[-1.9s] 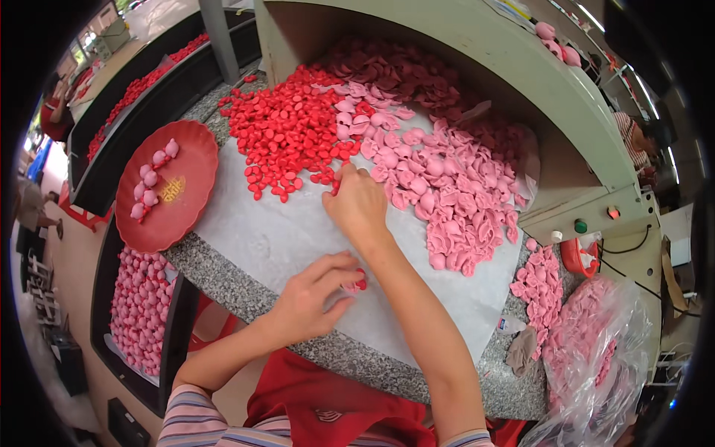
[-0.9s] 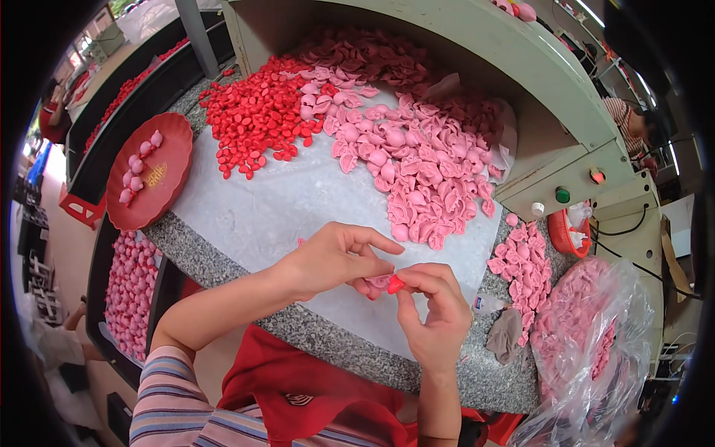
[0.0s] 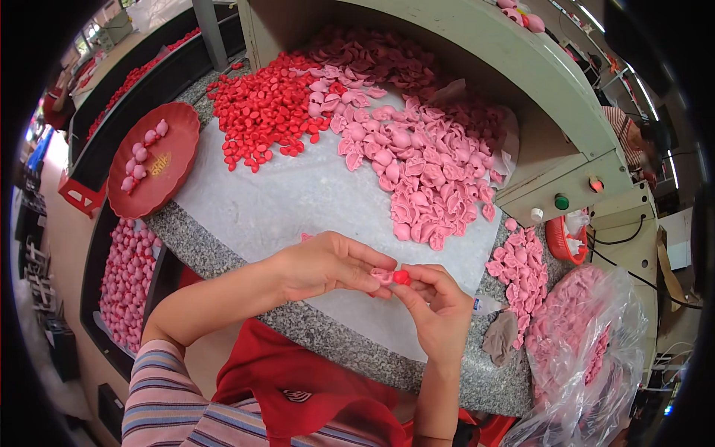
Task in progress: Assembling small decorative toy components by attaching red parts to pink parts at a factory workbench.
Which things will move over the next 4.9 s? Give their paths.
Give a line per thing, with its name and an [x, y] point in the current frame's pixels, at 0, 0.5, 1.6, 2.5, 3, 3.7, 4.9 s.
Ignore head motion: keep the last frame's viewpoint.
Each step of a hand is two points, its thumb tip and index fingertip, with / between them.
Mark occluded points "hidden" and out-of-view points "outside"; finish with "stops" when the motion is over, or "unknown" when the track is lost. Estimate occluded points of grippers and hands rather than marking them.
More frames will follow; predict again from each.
red plastic toy feet: [401, 277] [393, 288] [397, 294] [385, 314] [376, 304] [366, 287] [299, 215]
pink plastic toy shell: [382, 276] [378, 286] [383, 290] [374, 303] [363, 298] [353, 281] [289, 212]
left hand: [374, 278]/[393, 267] [373, 296]/[384, 286] [378, 291]/[383, 283] [368, 307]/[381, 293] [361, 309]/[369, 294] [350, 285]/[351, 275] [344, 159]/[340, 147]
right hand: [399, 288]/[406, 267] [389, 302]/[400, 277] [379, 309]/[395, 283] [356, 317]/[382, 306] [356, 306]/[379, 299] [343, 294]/[368, 282] [388, 155]/[390, 148]

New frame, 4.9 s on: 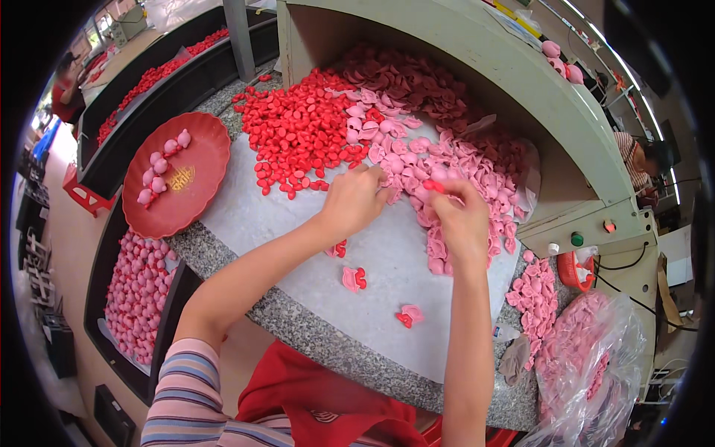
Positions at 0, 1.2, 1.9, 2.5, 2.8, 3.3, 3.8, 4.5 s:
red plastic toy feet: [433, 187] [437, 313] [434, 314] [429, 313] [427, 320] [424, 321] [416, 275] hidden
pink plastic toy shell: [383, 182] [423, 309] [424, 308] [420, 303] [417, 311] [414, 310] [410, 268] hidden
pink plastic toy shell: hidden hidden hidden hidden hidden hidden [430, 207] [333, 158]
left hand: [386, 191]/[382, 178] [418, 296]/[429, 294] [423, 314]/[432, 300] [423, 308]/[423, 300] [419, 322]/[417, 310] [414, 318]/[418, 305] [434, 226]/[436, 200] [333, 165]/[334, 139]
right hand: [433, 194]/[434, 186] [437, 320]/[449, 301] [416, 328]/[431, 309] [411, 324]/[434, 313] [407, 322]/[432, 320] [401, 322]/[427, 320] [405, 274]/[426, 274] [339, 192]/[351, 185]

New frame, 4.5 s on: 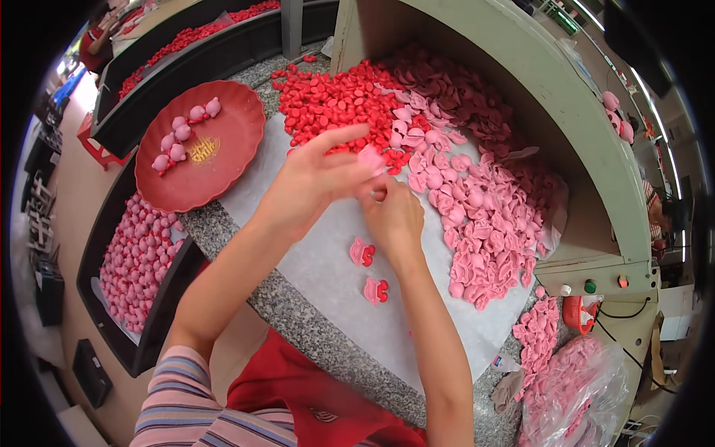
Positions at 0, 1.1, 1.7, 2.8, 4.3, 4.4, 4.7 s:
red plastic toy feet: hidden [440, 331] [429, 338] [448, 346] hidden hidden hidden
pink plastic toy shell: [371, 161] [424, 320] [418, 326] [436, 341] hidden hidden hidden
red plastic toy feet: hidden hidden hidden hidden [448, 185] [453, 199] [443, 293]
left hand: [372, 170]/[373, 140] [418, 326]/[427, 310] [418, 335]/[420, 316] [433, 349]/[436, 334] [416, 214]/[420, 200] [419, 206]/[421, 193] [431, 198]/[428, 184]
right hand: [364, 194]/[377, 188] [435, 334]/[453, 322] [420, 353]/[441, 330] [432, 338]/[445, 328] [456, 194]/[456, 180] [458, 210]/[459, 195] [450, 301]/[454, 285]

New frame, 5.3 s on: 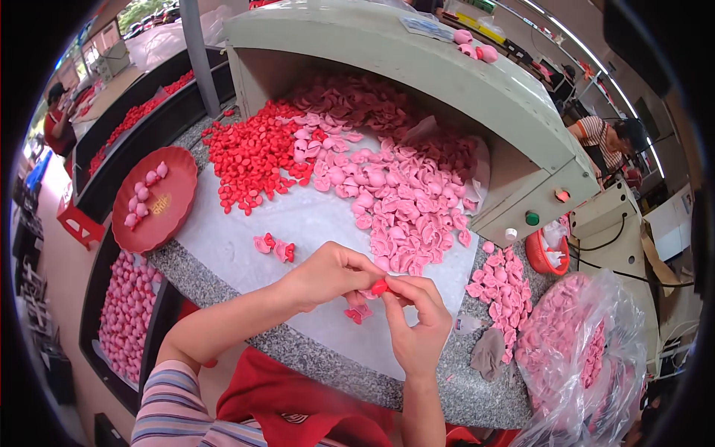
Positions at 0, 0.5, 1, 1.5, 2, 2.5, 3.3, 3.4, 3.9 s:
red plastic toy feet: [379, 287] [399, 298] [370, 313] [347, 305] [307, 231] stops
pink plastic toy shell: [368, 291] [385, 296] [359, 305] [337, 298] [301, 231] stops
red plastic toy feet: hidden hidden hidden hidden hidden [342, 178] [369, 282] [369, 289] [365, 301]
pink plastic toy shell: hidden hidden hidden hidden hidden [321, 180] [357, 284] [354, 284] [351, 287]
left hand: [376, 276]/[386, 277] [371, 296]/[382, 291] [357, 315]/[360, 300] [334, 305]/[336, 292] [298, 240]/[295, 230] [324, 192]/[324, 182] [352, 292]/[356, 282] stops
right hand: [387, 295]/[390, 280] [381, 309]/[396, 291] [357, 307]/[374, 301] [333, 305]/[350, 296] [314, 194]/[318, 176] [357, 178]/[351, 177] [379, 305]/[378, 290] [375, 310]/[381, 290] [356, 313]/[371, 291]

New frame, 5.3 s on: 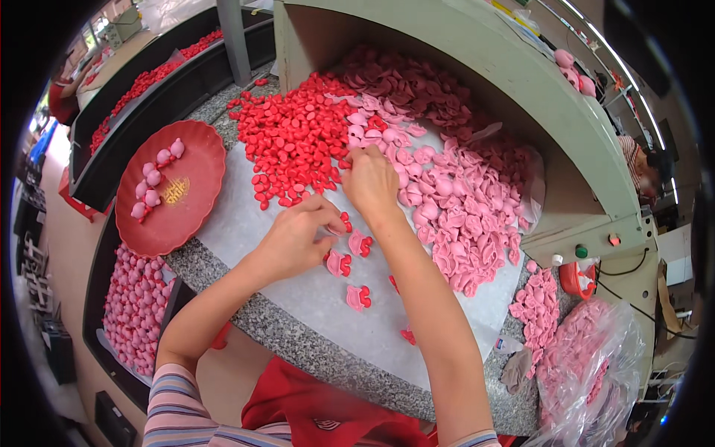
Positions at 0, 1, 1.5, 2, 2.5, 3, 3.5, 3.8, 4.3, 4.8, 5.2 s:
red plastic toy feet: [345, 163] [462, 337] [453, 349] [447, 340] [442, 344] [440, 346] [440, 353] [436, 361] [428, 360] [359, 279] [359, 213]
pink plastic toy shell: hidden [430, 306] [431, 331] [426, 332] [425, 339] [425, 339] [425, 345] [422, 353] [411, 352] [347, 278] [350, 213]
left hand: [329, 236]/[335, 226] [416, 292]/[422, 292] [418, 337]/[440, 313] [416, 341]/[426, 313] [413, 347]/[426, 326] [418, 353]/[427, 325] [415, 355]/[426, 336] [413, 360]/[426, 343] [407, 360]/[415, 343] [341, 285]/[341, 271] [348, 219]/[346, 210]
right hand: [352, 168]/[354, 161] [457, 338]/[453, 314] [441, 349]/[450, 332] [429, 345]/[438, 326] [425, 351]/[436, 331] [423, 358]/[433, 341] [411, 357]/[431, 344] [412, 356]/[430, 346] [413, 351]/[424, 343] [368, 284]/[367, 254] [364, 170]/[364, 148]

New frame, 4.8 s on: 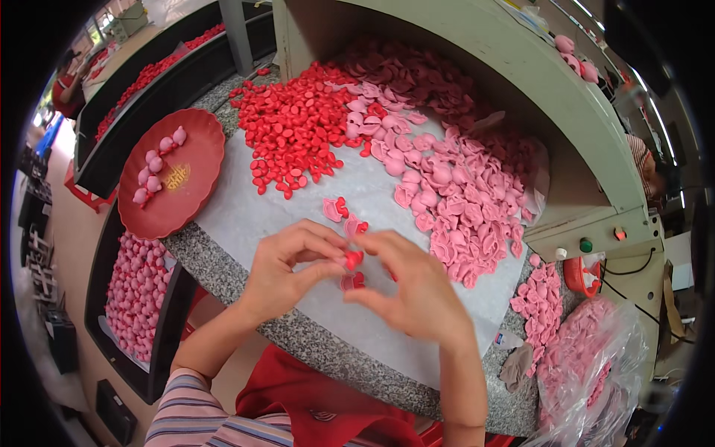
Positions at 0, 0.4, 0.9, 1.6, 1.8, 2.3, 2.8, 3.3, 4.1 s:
red plastic toy feet: [353, 260] [358, 195] [372, 205] [388, 218] stops
pink plastic toy shell: [342, 260] [348, 195] [361, 205] [377, 218] stops
red plastic toy feet: hidden [364, 145] [478, 269] [473, 331] [445, 337] [433, 337] [430, 353] [421, 358] [422, 363]
pink plastic toy shell: hidden hidden hidden [456, 239] [418, 336] [418, 341] [414, 352] [409, 349] [410, 356]
left hand: [337, 268]/[337, 254] [347, 203]/[345, 193] [407, 192]/[404, 185] [449, 258]/[453, 247] [419, 326]/[424, 321] [408, 353]/[427, 330] [405, 360]/[422, 339] [408, 363]/[414, 346] [410, 367]/[416, 352]
right hand: [366, 269]/[365, 237] [366, 155]/[367, 133] [478, 278]/[477, 254] [467, 342]/[475, 313] [438, 350]/[458, 323] [423, 349]/[437, 328] [418, 365]/[436, 344] [402, 368]/[420, 354] [412, 356]/[428, 352]

